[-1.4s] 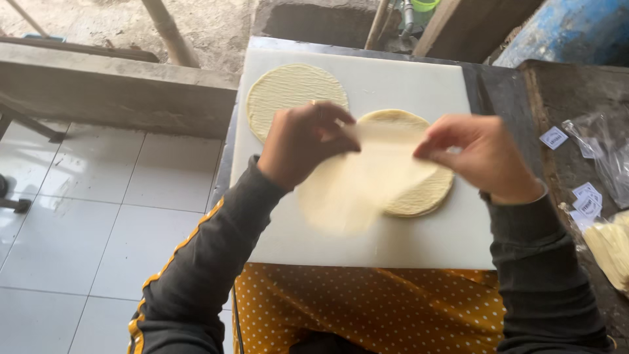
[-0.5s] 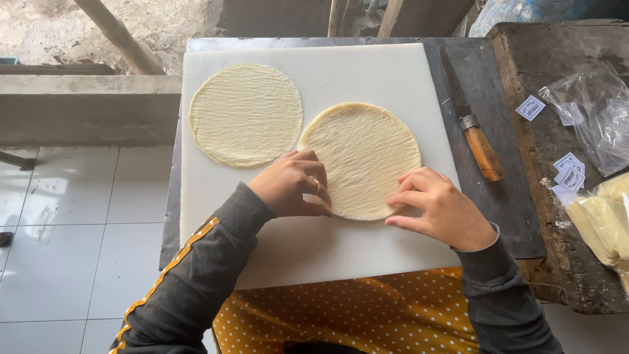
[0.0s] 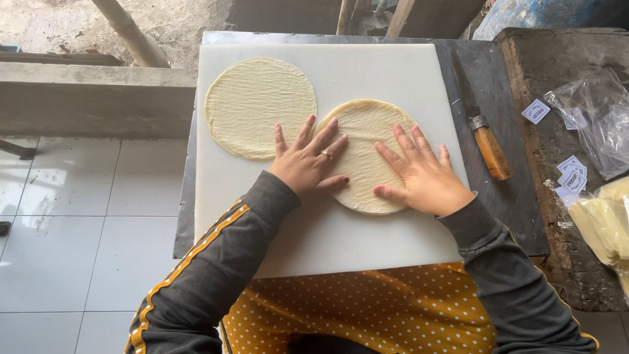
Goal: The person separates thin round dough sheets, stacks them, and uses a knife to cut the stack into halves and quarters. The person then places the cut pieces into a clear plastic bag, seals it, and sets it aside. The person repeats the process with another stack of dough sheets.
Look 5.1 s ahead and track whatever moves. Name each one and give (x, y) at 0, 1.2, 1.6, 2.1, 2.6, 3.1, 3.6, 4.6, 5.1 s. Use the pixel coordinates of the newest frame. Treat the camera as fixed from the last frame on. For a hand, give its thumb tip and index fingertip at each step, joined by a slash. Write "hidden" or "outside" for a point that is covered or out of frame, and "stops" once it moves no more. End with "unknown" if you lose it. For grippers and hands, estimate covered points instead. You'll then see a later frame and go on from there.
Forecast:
thin round dough sheet: (370, 155) (386, 160) stops
thin round dough sheet: (260, 108) (261, 106) (277, 112) (277, 108) (272, 109) stops
left hand: (348, 183)/(344, 138) (274, 112)/(272, 111) (291, 141)/(291, 140) (287, 128)/(293, 130) (287, 129)/(289, 131) (289, 132)/(291, 133) (291, 131)/(291, 134) (277, 124)/(279, 126) (290, 124)/(283, 126)
right hand: (376, 194)/(377, 145) (303, 94)/(304, 109) (314, 91)/(311, 103) (296, 120)/(297, 119) (298, 134)/(296, 127) (297, 131)/(298, 129) (301, 127)/(296, 129) (309, 122)/(309, 124) (303, 123)/(305, 126)

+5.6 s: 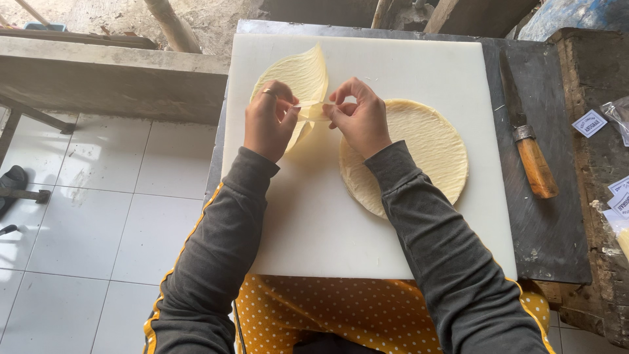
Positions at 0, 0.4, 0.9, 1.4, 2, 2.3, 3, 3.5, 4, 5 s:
thin round dough sheet: (318, 112) (321, 108) (322, 107) (325, 107) (328, 121) (325, 128) (328, 121) (391, 99) (523, 202) (399, 157)
thin round dough sheet: (294, 90) (292, 90) (291, 93) (288, 109) (287, 112) (284, 113) (281, 112) (280, 103) (296, 124) (296, 124)
left hand: (296, 107)/(292, 104) (296, 103)/(292, 98) (294, 100)/(290, 96) (289, 99)/(288, 91) (281, 108)/(295, 95) (282, 98)/(280, 96) (277, 92)/(273, 82) (254, 82)/(249, 76) (290, 102)/(287, 93) (377, 119)/(369, 75)
right hand: (326, 106)/(337, 105) (334, 103)/(334, 96) (334, 100)/(334, 93) (329, 100)/(333, 95) (332, 107)/(328, 101) (330, 109)/(328, 101) (340, 103)/(330, 91) (443, 80)/(438, 60) (552, 189)/(543, 161) (438, 140)/(451, 99)

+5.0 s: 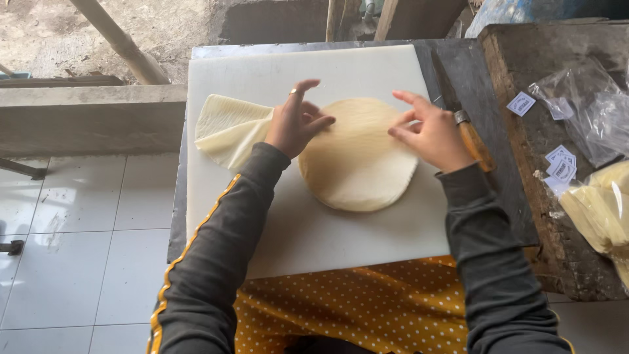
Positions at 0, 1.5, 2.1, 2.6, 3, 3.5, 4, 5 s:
thin round dough sheet: (236, 132) (310, 135) (351, 159) (390, 163) (392, 173) (358, 162) (355, 155) (360, 149)
left hand: (333, 122)/(319, 84) (288, 111)/(292, 92) (329, 131)/(316, 129) (353, 156)/(340, 125) (333, 156)/(319, 124) (320, 126)/(310, 111) (313, 127)/(304, 105) (380, 181)/(371, 127)
right hand: (390, 134)/(396, 96) (343, 184)/(354, 124) (379, 135)/(376, 140) (418, 137)/(422, 138) (449, 151)/(446, 145) (397, 135)/(402, 131) (399, 135)/(405, 126) (370, 173)/(373, 131)

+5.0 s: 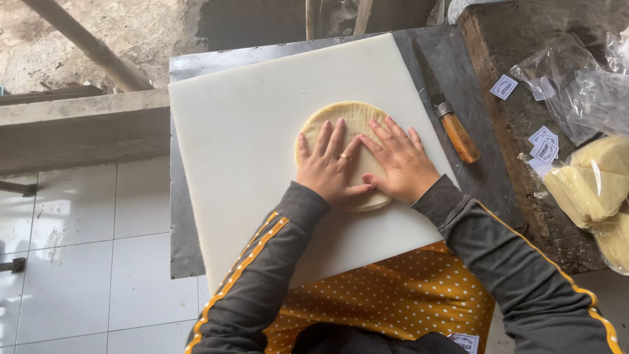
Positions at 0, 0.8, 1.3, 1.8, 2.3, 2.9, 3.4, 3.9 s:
thin round dough sheet: (350, 153) (371, 145) stops
knife with wooden handle: (443, 109) (464, 113) (396, 158) (394, 156) (393, 155) (394, 155) (393, 153) (392, 159)
left hand: (373, 186)/(358, 133) (385, 176)/(366, 131) (294, 99)/(296, 92) (285, 94)/(290, 93) (288, 93)/(291, 91) (299, 98)/(299, 96) (313, 102)/(311, 99) (371, 150)/(353, 118)
right hand: (363, 179)/(361, 136) (458, 117)/(455, 124) (397, 173)/(410, 159) (394, 174)/(408, 158) (396, 173)/(407, 154) (398, 173)/(408, 156) stops

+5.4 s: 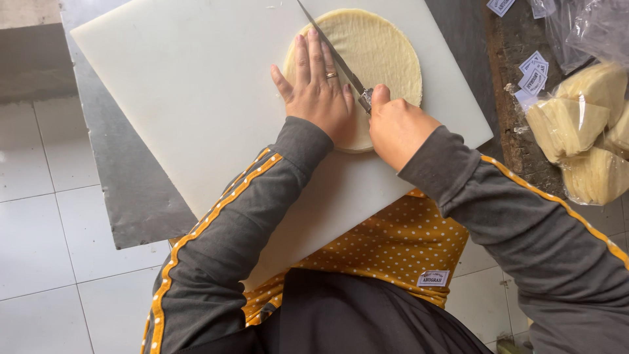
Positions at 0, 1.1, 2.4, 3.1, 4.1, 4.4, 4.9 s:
knife with wooden handle: (366, 98) (382, 116) (385, 128) (403, 139) (406, 146) (417, 156) (427, 171)
left hand: (343, 86)/(317, 41) (341, 83)/(318, 40) (345, 85)/(319, 44) (345, 91)/(320, 51) (347, 89)/(322, 47) (348, 88)/(323, 47) (353, 90)/(327, 50)
right hand: (373, 116)/(387, 102) (394, 127)/(399, 115) (389, 130)/(394, 123) (406, 140)/(409, 128) (407, 143)/(413, 135) (421, 159)/(427, 152) (424, 166)/(430, 158)

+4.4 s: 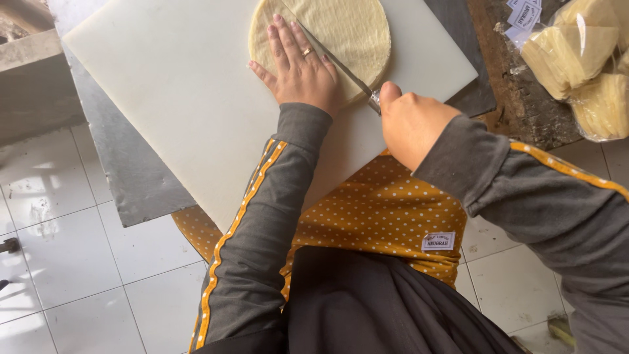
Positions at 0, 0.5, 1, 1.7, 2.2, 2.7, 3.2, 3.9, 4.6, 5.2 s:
stack of dough sheets: (320, 41) (320, 41) (320, 41) (320, 41) (320, 41) (320, 41) (265, 100) (240, 97) (274, 176) (353, 77)
knife with wooden handle: (374, 98) (389, 114) (375, 110) (425, 169) (475, 19) (412, 81) (417, 25) outside stops
left hand: (322, 60)/(290, 24) (326, 61)/(294, 26) (328, 69)/(294, 32) (326, 68)/(292, 29) (269, 43)/(241, 31) (259, 70)/(234, 52) (267, 63)/(256, 55) (280, 148)/(266, 118) (245, 194)/(228, 180) (363, 153)/(360, 158)
right hand: (399, 115)/(405, 107) (404, 122)/(411, 114) (393, 127)/(398, 111) (433, 185)/(446, 169) (461, 37)/(484, 12) (421, 94)/(433, 88) (414, 55)/(431, 38) (341, 162)/(300, 85) (363, 131)/(352, 126) (336, 4)/outside

